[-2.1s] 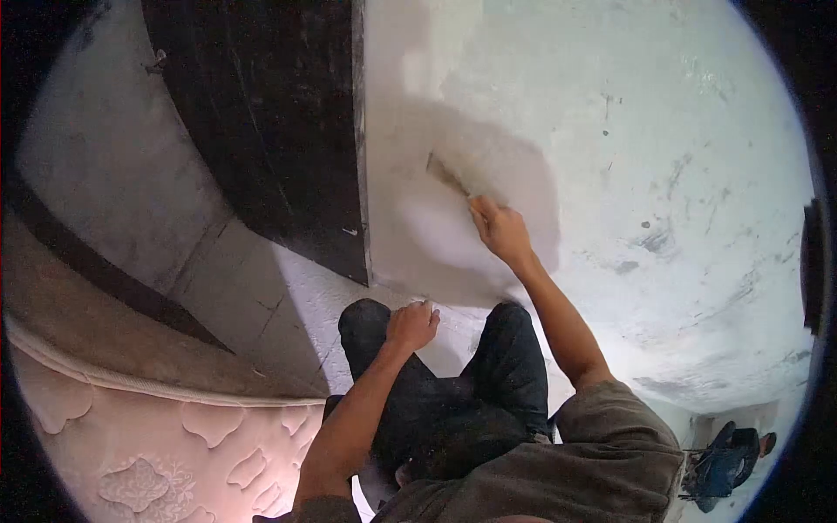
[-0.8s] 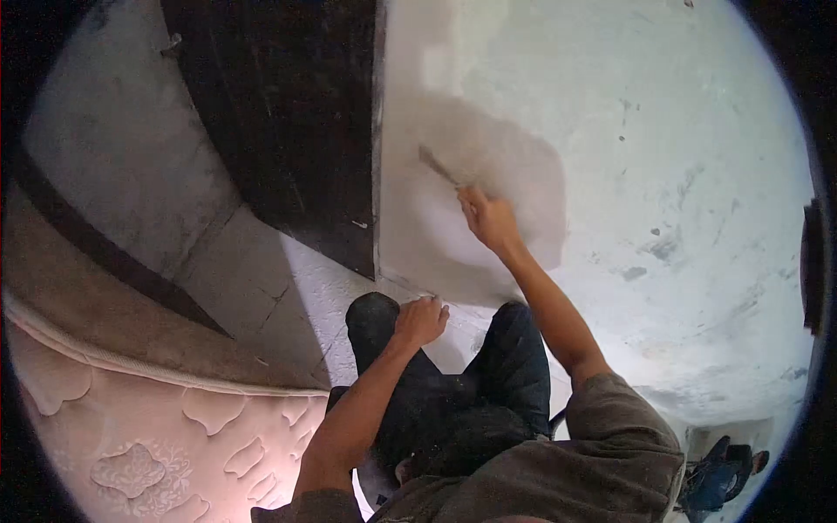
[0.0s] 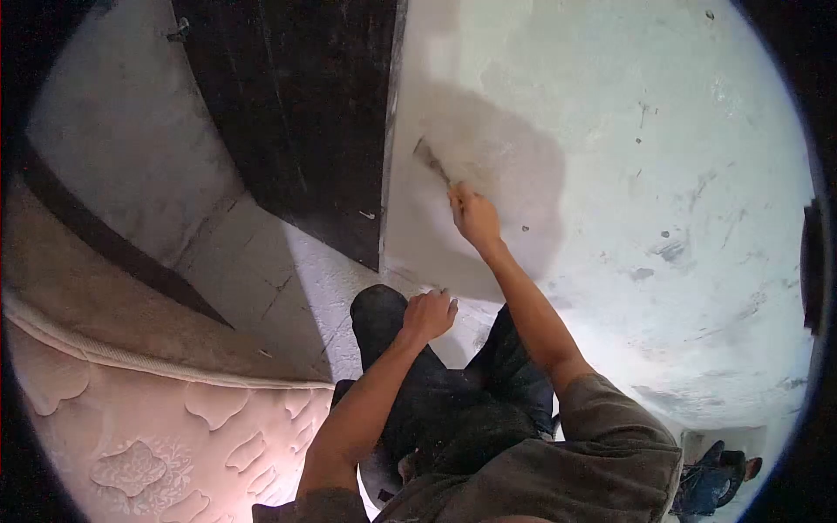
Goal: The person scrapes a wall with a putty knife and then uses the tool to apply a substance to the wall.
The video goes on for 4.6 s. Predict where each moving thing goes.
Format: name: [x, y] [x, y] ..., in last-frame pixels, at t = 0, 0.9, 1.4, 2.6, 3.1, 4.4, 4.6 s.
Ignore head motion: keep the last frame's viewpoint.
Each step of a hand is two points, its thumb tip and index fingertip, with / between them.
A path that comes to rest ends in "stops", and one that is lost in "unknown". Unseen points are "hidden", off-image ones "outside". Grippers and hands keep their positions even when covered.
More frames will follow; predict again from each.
putty knife with wooden handle: [442, 174] [451, 166] [445, 171] [448, 174] [458, 170] [475, 154] [526, 154]
right hand: [452, 196]/[458, 192] [460, 184]/[463, 173] [467, 189]/[470, 181] [469, 192]/[473, 183] [469, 187]/[473, 176] [486, 180]/[494, 172] [513, 178]/[525, 172]

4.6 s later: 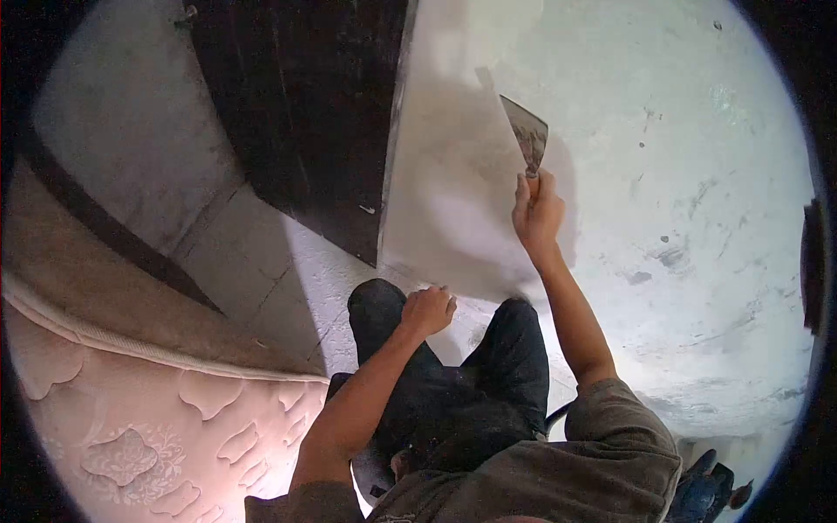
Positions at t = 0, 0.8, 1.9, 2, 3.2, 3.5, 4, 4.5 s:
putty knife with wooden handle: [531, 154] [502, 164] [502, 165] [497, 168] [510, 166] [496, 177] [469, 249] [461, 275]
left hand: [454, 299]/[443, 296] [454, 301]/[441, 298] [453, 299]/[442, 295] [453, 301]/[442, 297] [454, 301]/[441, 298] [454, 303]/[443, 298] [447, 254]/[454, 264] [458, 259]/[461, 270]
right hand: [517, 177]/[529, 172] [507, 194]/[515, 195] [507, 191]/[518, 190] [511, 192]/[521, 191] [518, 194]/[528, 196] [514, 200]/[522, 199] [477, 270]/[477, 287] [465, 297]/[464, 312]

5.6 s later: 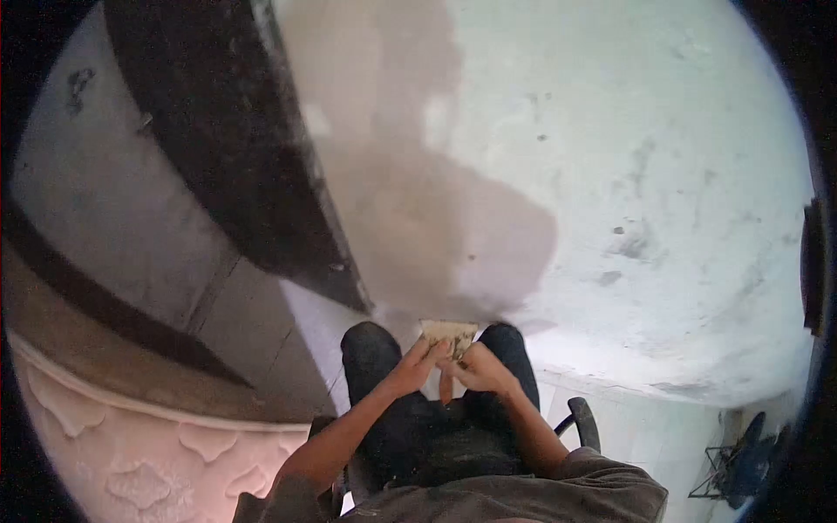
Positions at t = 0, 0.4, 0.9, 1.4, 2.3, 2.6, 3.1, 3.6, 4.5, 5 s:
putty knife with wooden handle: [447, 353] [549, 284] [688, 304] [722, 274] [726, 284] [598, 293] [504, 326] [504, 331] outside outside
left hand: [442, 345]/[450, 345] [443, 338]/[457, 340] [449, 340]/[459, 343] [451, 345]/[458, 348] [452, 343]/[460, 348] [453, 345]/[459, 338] [463, 363]/[470, 366] [471, 372]/[474, 365] [462, 375]/[463, 365] [464, 376]/[465, 365]
right hand: [444, 363]/[448, 372] [543, 292]/[545, 312] [685, 284]/[671, 293] [714, 253]/[704, 255] [730, 256]/[708, 268] [584, 287]/[573, 287] [492, 325]/[488, 337] [494, 333]/[471, 343] outside outside

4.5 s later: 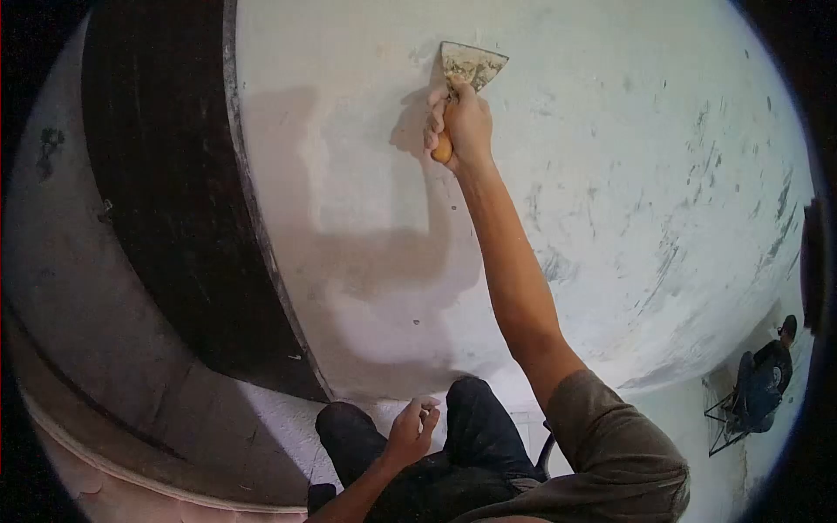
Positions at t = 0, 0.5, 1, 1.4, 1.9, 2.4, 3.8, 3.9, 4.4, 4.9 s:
right hand: [458, 79]/[433, 101] [457, 71]/[434, 85] [456, 69]/[436, 82] [454, 66]/[435, 82] [447, 68]/[431, 83] [454, 64]/[437, 78] [454, 65]/[444, 78] [455, 59]/[444, 72] [459, 70]/[445, 82] [457, 66]/[442, 76]

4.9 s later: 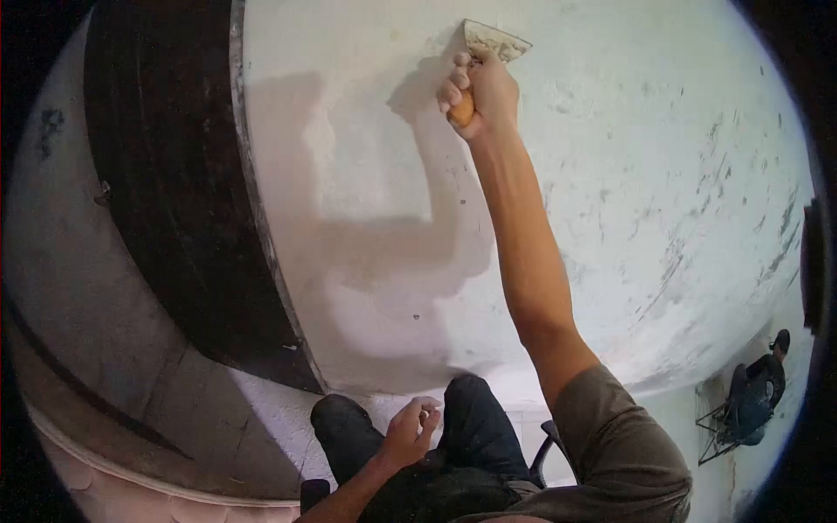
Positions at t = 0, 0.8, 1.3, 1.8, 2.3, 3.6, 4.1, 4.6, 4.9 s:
putty knife with wooden handle: [484, 61] [489, 73] [491, 66] [500, 71] [517, 74] [498, 65] [424, 335] [438, 404] [453, 407]
left hand: [437, 413]/[434, 407] [440, 415]/[438, 407] [438, 414]/[435, 408] [438, 413]/[435, 407] [439, 411]/[436, 406] [436, 410]/[434, 404] [392, 385]/[402, 383] [404, 393]/[405, 403] [420, 400]/[417, 412]
right hand: [478, 55]/[463, 63] [485, 61]/[472, 70] [486, 54]/[473, 65] [497, 57]/[482, 68] [517, 61]/[501, 74] [492, 57]/[481, 69] [422, 344]/[428, 366] [450, 422]/[457, 429] [473, 431]/[477, 434]

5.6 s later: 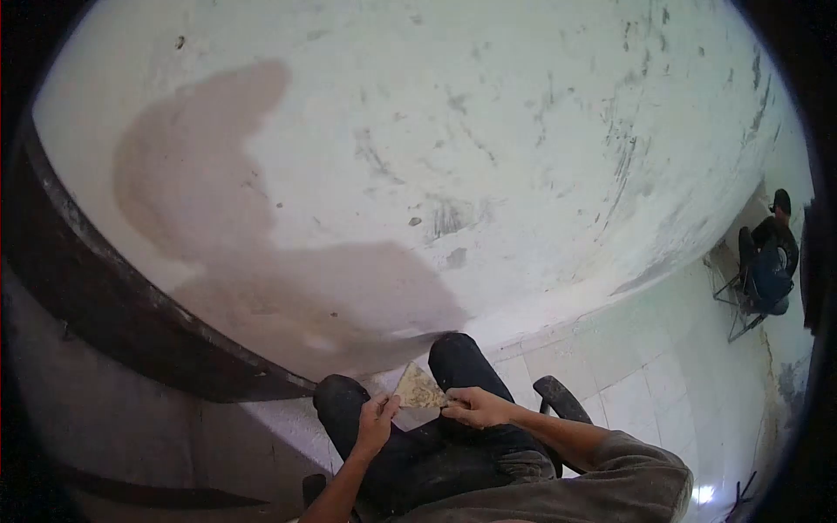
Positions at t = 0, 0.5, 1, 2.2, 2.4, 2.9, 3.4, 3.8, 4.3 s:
putty knife with wooden handle: [432, 396] [468, 385] [485, 383] [447, 250] [458, 96] outside outside outside outside
left hand: [396, 397]/[399, 407] [426, 385]/[422, 398] [443, 383]/[444, 392] [434, 269]/[441, 278] [437, 96]/[442, 126] outside outside unknown
right hand: [446, 410]/[455, 414] [484, 402]/[491, 399] [502, 399]/[513, 396] [469, 298]/[460, 254] [476, 169]/[477, 86] outside outside outside outside

